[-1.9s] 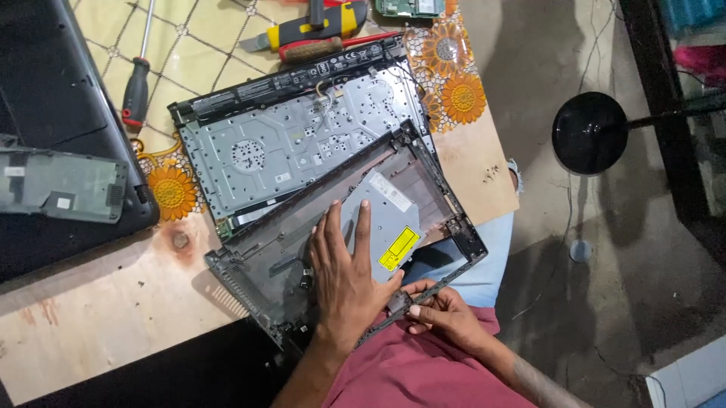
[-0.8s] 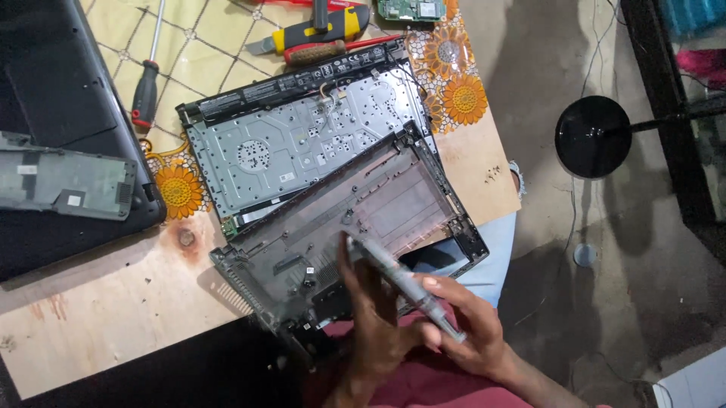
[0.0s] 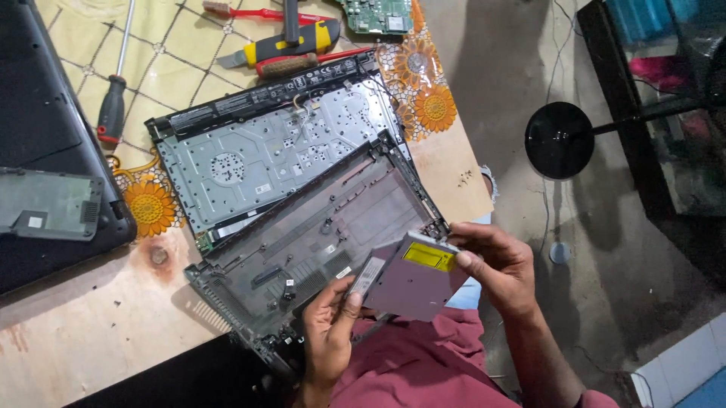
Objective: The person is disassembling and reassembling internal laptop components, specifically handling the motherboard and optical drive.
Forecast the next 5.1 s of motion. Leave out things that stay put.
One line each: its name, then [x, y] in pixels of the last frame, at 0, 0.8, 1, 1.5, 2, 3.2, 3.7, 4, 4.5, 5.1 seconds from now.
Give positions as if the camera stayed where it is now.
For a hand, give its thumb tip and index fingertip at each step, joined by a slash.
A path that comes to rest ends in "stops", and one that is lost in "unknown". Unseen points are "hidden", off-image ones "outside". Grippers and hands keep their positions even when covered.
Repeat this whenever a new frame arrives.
silver optical drive with yellow label: [411, 278] [385, 279] [380, 278] [364, 279] [364, 269] [374, 268] [500, 170] [495, 156] [493, 154] [468, 183]
left hand: [358, 298]/[363, 278] [340, 289]/[327, 228] [343, 294]/[321, 228] [329, 305]/[288, 238] [314, 298]/[295, 234] [313, 282]/[320, 276] [211, 369]/[198, 375] [268, 356]/[279, 353] [257, 344]/[280, 339] [206, 360]/[232, 345]
right hand: [461, 261]/[457, 228] [428, 310]/[422, 299] [426, 302]/[432, 274] [434, 295]/[424, 268] [450, 288]/[412, 244] [430, 296]/[404, 275] [532, 189]/[543, 150] [530, 165]/[536, 134] [527, 162]/[529, 136] [505, 185]/[503, 160]

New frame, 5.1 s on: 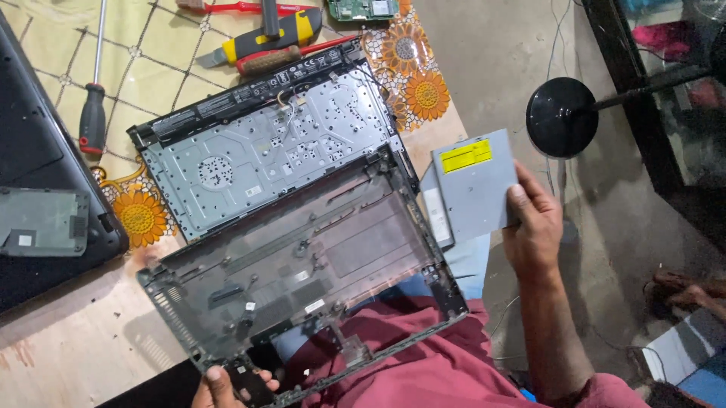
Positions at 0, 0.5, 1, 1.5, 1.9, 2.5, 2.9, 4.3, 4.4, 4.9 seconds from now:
silver optical drive with yellow label: [472, 188] [446, 200] [432, 211] [428, 213] [431, 215] [441, 206] [513, 186] [450, 200] [449, 202] [455, 202]
dark gray laptop bottom case: [302, 283] [301, 283] [296, 284] [291, 284] [292, 284] [288, 284] [277, 289] [282, 281] stops
left hand: [205, 375]/[232, 353] [201, 378]/[225, 363] [199, 372]/[226, 378] [198, 374]/[227, 373] [201, 372]/[228, 378] [197, 376]/[223, 370] [180, 390]/[206, 361] [184, 382]/[210, 373] stops
right hand: [513, 192]/[511, 162] [480, 201]/[476, 173] [469, 209]/[462, 181] [465, 212]/[459, 182] [465, 212]/[457, 187] [476, 209]/[470, 183] [524, 213]/[552, 187] [479, 217]/[479, 198] [479, 220]/[480, 201] [492, 214]/[499, 181]

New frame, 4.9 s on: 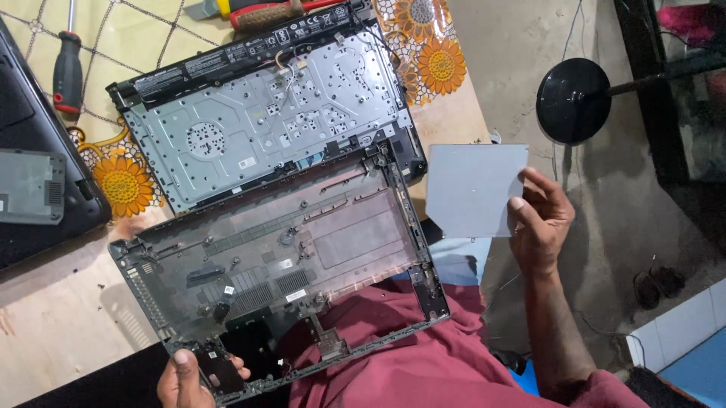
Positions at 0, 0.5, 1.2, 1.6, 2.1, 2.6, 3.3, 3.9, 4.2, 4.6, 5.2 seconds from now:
silver optical drive with yellow label: [476, 190] [450, 208] [441, 210] [432, 214] [438, 216] [447, 220] [436, 222] [509, 319] [519, 375] [488, 355] [468, 244]
dark gray laptop bottom case: [282, 272] [286, 274] [293, 275] [292, 277] [291, 280] [290, 286] [282, 292] [308, 354] [313, 375] [308, 385] [306, 303]
left hand: [179, 354]/[208, 343] [182, 354]/[212, 346] [190, 354]/[217, 346] [190, 352]/[217, 348] [190, 355]/[217, 351] [189, 362]/[211, 348] [177, 371]/[197, 341] [210, 407]/[222, 396] [225, 396]/[229, 390] [234, 400]/[233, 397] [246, 378]/[237, 363]
right hand: [516, 207]/[529, 171] [495, 212]/[499, 172] [484, 210]/[488, 177] [477, 214]/[480, 181] [486, 216]/[486, 185] [492, 218]/[494, 191] [484, 224]/[486, 196] [538, 321]/[558, 295] [572, 349]/[573, 343] [534, 325]/[529, 312] [496, 253]/[501, 226]

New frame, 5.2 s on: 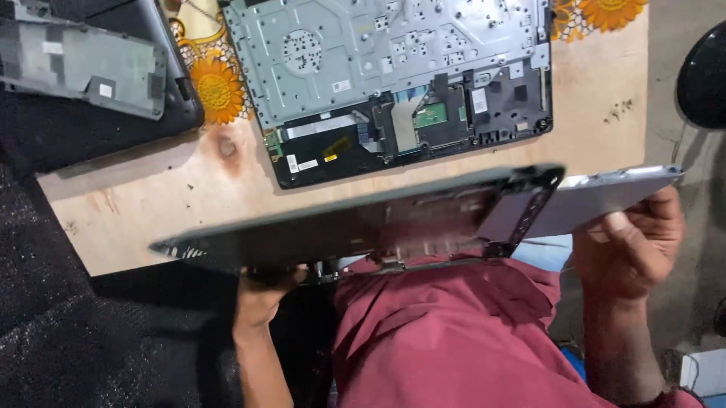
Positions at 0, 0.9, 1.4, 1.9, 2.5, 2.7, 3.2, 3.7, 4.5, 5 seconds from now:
silver optical drive with yellow label: [581, 205] [613, 106] [679, 90] [705, 66] [676, 64] [652, 70] [625, 78] [556, 83] [524, 91] [525, 95]
dark gray laptop bottom case: [369, 229] [403, 132] [417, 128] [399, 117] [388, 122] [386, 121] [387, 121] [398, 117] stops
left hand: [300, 280]/[294, 263] [280, 192]/[274, 175] [275, 190]/[276, 174] [270, 183]/[269, 168] [270, 184]/[268, 168] [268, 183]/[264, 166] [269, 186]/[265, 166] [281, 184]/[276, 166] stops
right hand: [615, 222]/[637, 190] [666, 137]/[678, 91] outside [708, 144]/outside [692, 131]/outside [680, 136]/outside [656, 143]/[705, 92] [612, 141]/[637, 93] [581, 146]/[602, 102] [590, 152]/[641, 92]

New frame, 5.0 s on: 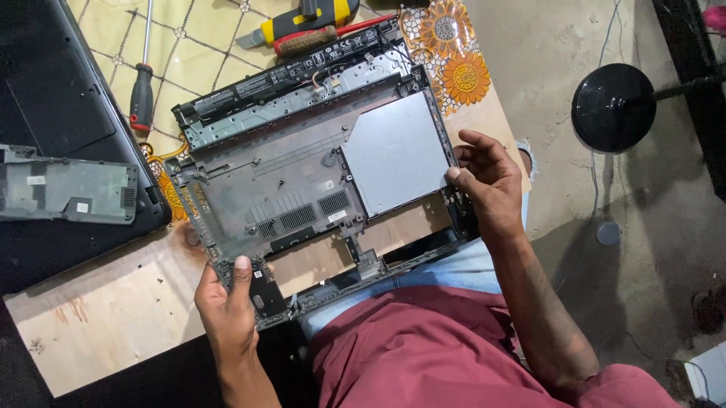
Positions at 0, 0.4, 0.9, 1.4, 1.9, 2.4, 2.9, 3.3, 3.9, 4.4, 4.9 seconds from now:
silver optical drive with yellow label: [397, 154] [397, 161] [385, 153] [379, 155] [373, 157] [376, 158] [373, 158] [370, 160] [369, 157] [373, 159] [380, 154]
dark gray laptop bottom case: [323, 194] [328, 198] [317, 193] [312, 197] stops
left hand: [246, 262]/[241, 246] [249, 263]/[246, 252] [240, 262]/[237, 246] [238, 262]/[237, 249] [236, 261]/[229, 257] [234, 262]/[224, 256] [230, 263]/[221, 260] [234, 264]/[211, 259] [288, 221]/[285, 213] [329, 182]/[328, 176] [332, 181]/[328, 174]
right hand: [450, 177]/[462, 134] [447, 172]/[452, 131] [443, 182]/[454, 130] [425, 185]/[433, 138] [397, 188]/[361, 129] [398, 191]/[345, 132] [396, 189]/[336, 130] [378, 190]/[340, 120] [367, 182]/[361, 126] [376, 177]/[370, 119] [442, 136]/[452, 100]

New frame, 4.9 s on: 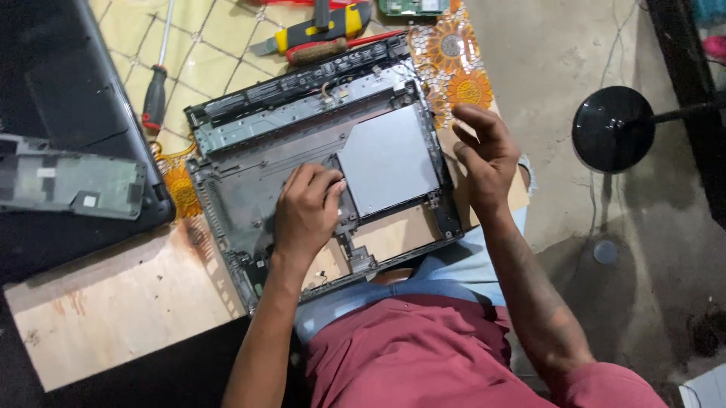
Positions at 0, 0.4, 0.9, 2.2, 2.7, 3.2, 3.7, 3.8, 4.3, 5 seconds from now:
silver optical drive with yellow label: [389, 161] [394, 162] [397, 164] [393, 160] [327, 144] [379, 190] [395, 191] [390, 215] [391, 239] [378, 235]
dark gray laptop bottom case: [322, 199] [330, 202] [331, 205] [333, 205] [335, 204] [343, 199] stops
left hand: [342, 185]/[339, 178] [348, 183]/[348, 179] [364, 184]/[358, 140] [349, 144]/[351, 139] [271, 153]/[269, 144] [310, 179]/[316, 167] [311, 197]/[343, 191] [328, 204]/[367, 202] [347, 231]/[328, 196] [330, 231]/[309, 196]
right hand: [449, 145]/[460, 111] [446, 185]/[446, 173] [453, 183]/[446, 171] [455, 180]/[449, 170] [459, 178]/[455, 166] [458, 178]/[442, 153] [449, 213]/[453, 168] [452, 219]/[453, 192] [442, 221]/[445, 197] [435, 243]/[428, 198]

